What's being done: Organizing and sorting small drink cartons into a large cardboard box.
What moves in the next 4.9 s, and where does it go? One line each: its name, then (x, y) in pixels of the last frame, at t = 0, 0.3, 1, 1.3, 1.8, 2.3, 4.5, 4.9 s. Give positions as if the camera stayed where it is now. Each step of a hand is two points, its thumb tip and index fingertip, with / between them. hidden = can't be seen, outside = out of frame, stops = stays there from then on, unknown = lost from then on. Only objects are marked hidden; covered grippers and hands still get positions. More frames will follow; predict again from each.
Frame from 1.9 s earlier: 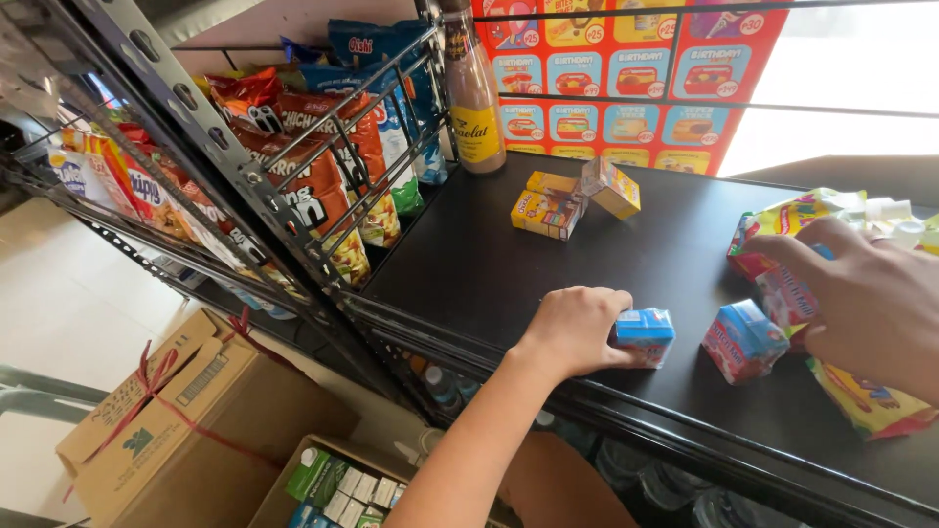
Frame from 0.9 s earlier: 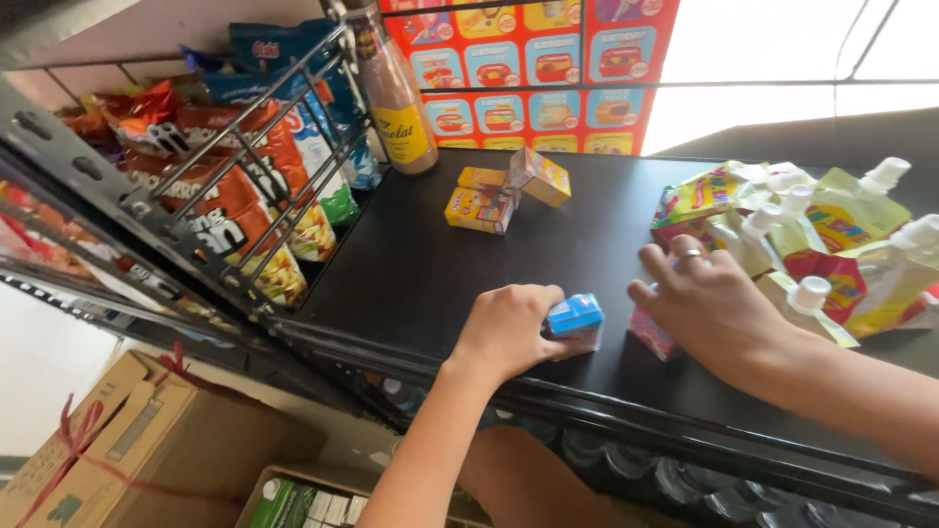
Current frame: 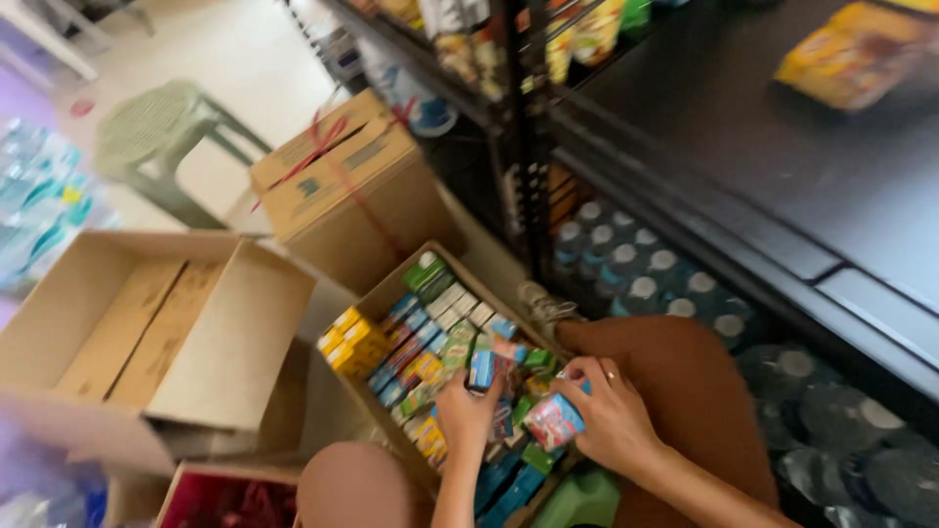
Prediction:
pink carton with blue top: (483, 371) (453, 395) (443, 367) hidden hidden hidden hidden hidden
pink carton with blue top: (556, 418) (497, 402) (491, 356) hidden hidden hidden hidden hidden
pair of yellow Chuckie cartons: (851, 56) (851, 56) (851, 56) (851, 56) (851, 56) (851, 56) (842, 155) (851, 156)
left hand: (504, 374)/(479, 385) (469, 391)/(442, 403) (476, 356)/(444, 354) (512, 314)/(471, 301) outside unknown
right hand: (585, 422)/(557, 388) (523, 405)/(507, 378) (525, 384)/(511, 358) (671, 409)/(665, 383) outside outside (675, 339)/(668, 339) (679, 331)/(684, 338)

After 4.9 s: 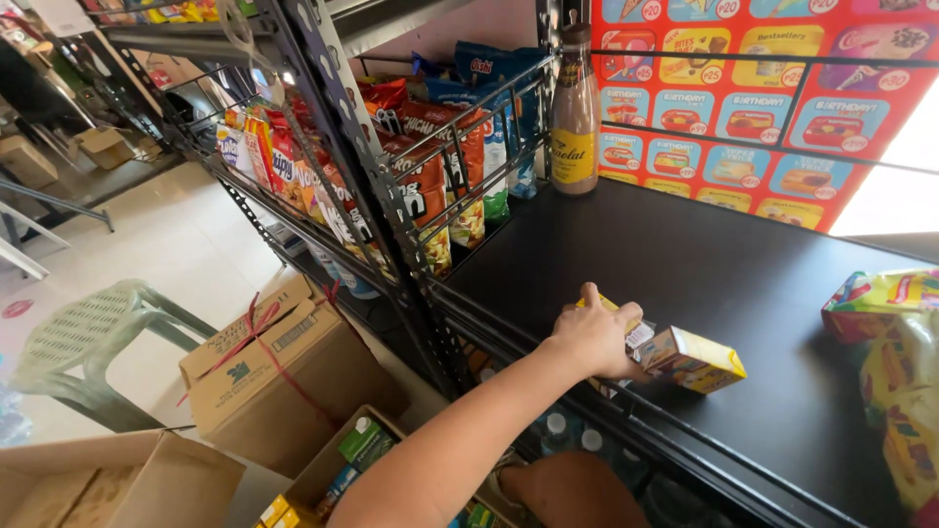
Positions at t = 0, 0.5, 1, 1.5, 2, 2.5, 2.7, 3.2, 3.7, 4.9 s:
pair of yellow Chuckie cartons: (619, 329) (653, 297) (357, 477) outside outside outside outside outside outside outside
yellow Chuckie carton: (694, 359) (717, 345) outside hidden hidden hidden hidden hidden hidden hidden
pink carton with blue top: hidden hidden hidden outside outside outside outside outside outside (362, 472)
left hand: (645, 387)/(634, 311) (691, 355)/(690, 282) (404, 496)/(351, 459) outside outside outside outside outside outside outside
right hand: (517, 491)/(532, 496) (687, 399)/(670, 332) outside/(574, 515) outside outside outside outside outside outside/(422, 520) (399, 470)/(383, 458)

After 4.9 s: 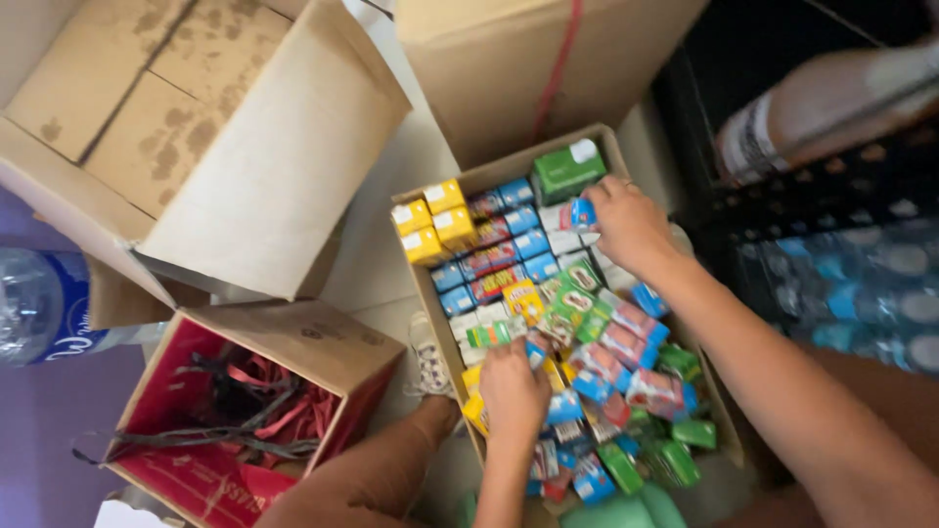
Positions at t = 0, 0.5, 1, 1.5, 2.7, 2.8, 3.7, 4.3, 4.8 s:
pink carton with blue top: (577, 216) (522, 186) (601, 220) hidden (499, 204) stops
pink carton with blue top: (537, 351) (543, 324) (535, 326) (538, 338) (533, 294) (563, 314) (514, 188) (533, 195) (533, 195)
pink carton with blue top: (628, 346) (628, 346) (628, 346) (628, 346) hidden hidden hidden hidden (642, 361)
left hand: (529, 369)/(517, 339) (552, 343)/(529, 317) (547, 335)/(522, 312) (543, 350)/(518, 323) (561, 321)/(522, 260) (580, 334)/(550, 281) (573, 355)/(555, 327) (582, 329)/(583, 318) (636, 390)/(630, 342)
right hand: (604, 229)/(590, 201) (539, 191)/(532, 174) (610, 218)/(623, 203) (612, 221)/(609, 185) (592, 366)/(549, 288) (590, 358)/(562, 297) (542, 197)/(533, 177) (636, 356)/(643, 315) (650, 353)/(663, 330)

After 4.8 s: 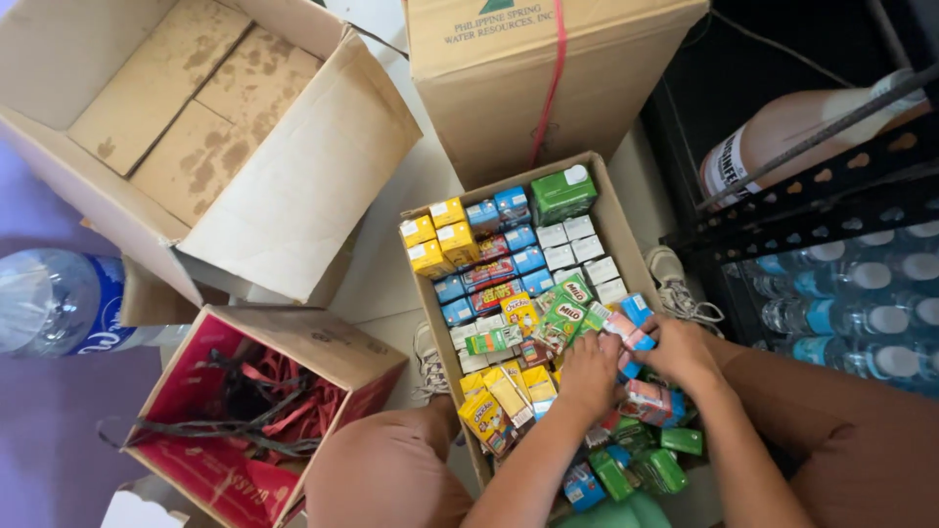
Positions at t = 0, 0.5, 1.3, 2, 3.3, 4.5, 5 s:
pink carton with blue top: (628, 331) (539, 262) (505, 237) stops
pink carton with blue top: (622, 361) (582, 331) (522, 285) (537, 243) (537, 226) stops
pink carton with blue top: (634, 309) (634, 309) (634, 309) (634, 309) (634, 309) (544, 247) (548, 248)
pink carton with blue top: hidden hidden (605, 387) (605, 387) (604, 327) (546, 298) (514, 253)
left hand: (619, 391)/(612, 344) (626, 369)/(624, 357) (513, 290)/(505, 290) (523, 307)/(517, 296) (615, 327)/(607, 328) (556, 327)/(547, 294) (512, 280)/(513, 256)
right hand: (632, 355)/(644, 333) (555, 247)/(561, 251) (553, 264)/(565, 258) (539, 258)/(539, 230) (643, 373)/(666, 356) (554, 261)/(548, 233) (587, 290)/(603, 267)

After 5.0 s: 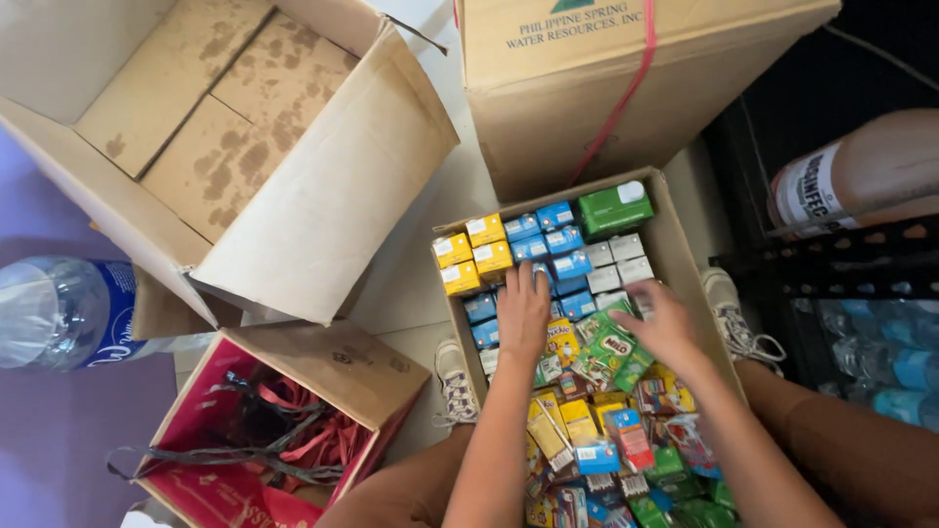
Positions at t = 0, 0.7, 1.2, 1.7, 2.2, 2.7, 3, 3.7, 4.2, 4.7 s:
pink carton with blue top: (694, 443) (672, 424) (684, 422) outside (717, 521) (570, 317) (553, 304) (546, 294) stops
green juice carton: hidden hidden (698, 389) (719, 469) (660, 411) (414, 354) (446, 360) (696, 392) (663, 381) hidden
pink carton with blue top: (629, 437) (629, 437) (629, 437) (629, 437) (629, 437) (629, 437) (629, 437) hidden hidden (626, 356)
left hand: (535, 299)/(537, 275) (535, 291)/(540, 247) (649, 335)/(631, 346) (655, 436)/(695, 431) (594, 421)/(662, 393) (380, 390)/(420, 348) (439, 386)/(456, 348) (672, 425)/(664, 383) (647, 422)/(621, 377) (626, 392)/(602, 351)
right hand: (614, 313)/(632, 288) (689, 421)/(703, 396) (682, 433)/(704, 370) outside/(760, 447) (717, 518)/(736, 466) (573, 323)/(570, 297) (570, 314)/(557, 291) (692, 420)/(684, 362) (664, 405)/(707, 364) (630, 368)/(623, 334)

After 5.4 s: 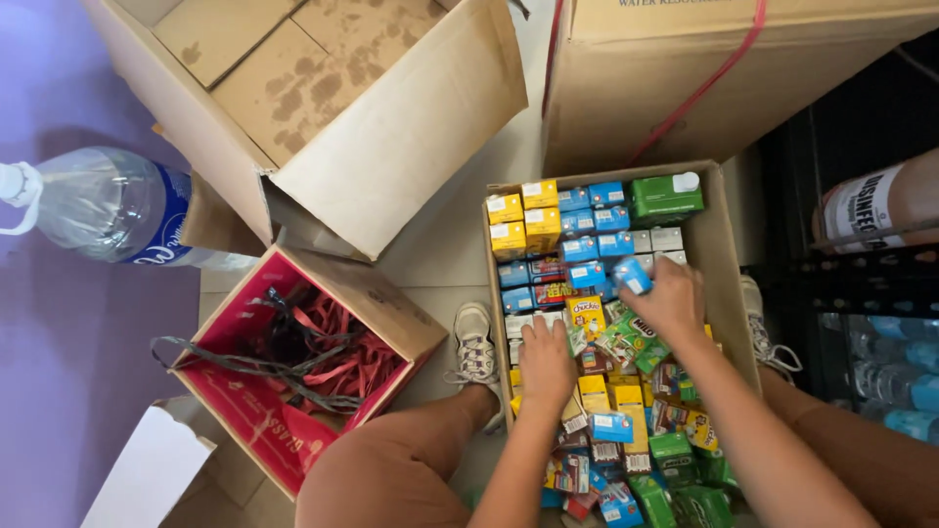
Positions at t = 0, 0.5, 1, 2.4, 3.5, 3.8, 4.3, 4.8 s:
pink carton with blue top: (610, 427) (610, 427) (610, 427) (676, 391) (562, 288) (552, 272) (562, 262) (562, 262)
left hand: (563, 354)/(557, 323) (574, 368)/(560, 319) (555, 343)/(547, 306) (598, 329)/(610, 296) (530, 281)/(531, 268) (534, 277)/(531, 266) (543, 291)/(540, 283) (638, 464)/(631, 460)
right hand: (625, 290)/(650, 273) (617, 262)/(647, 264) (642, 271)/(644, 279) (680, 414)/(688, 373) (576, 306)/(567, 276) (571, 276)/(561, 257) (594, 311)/(605, 288) (657, 494)/(659, 471)

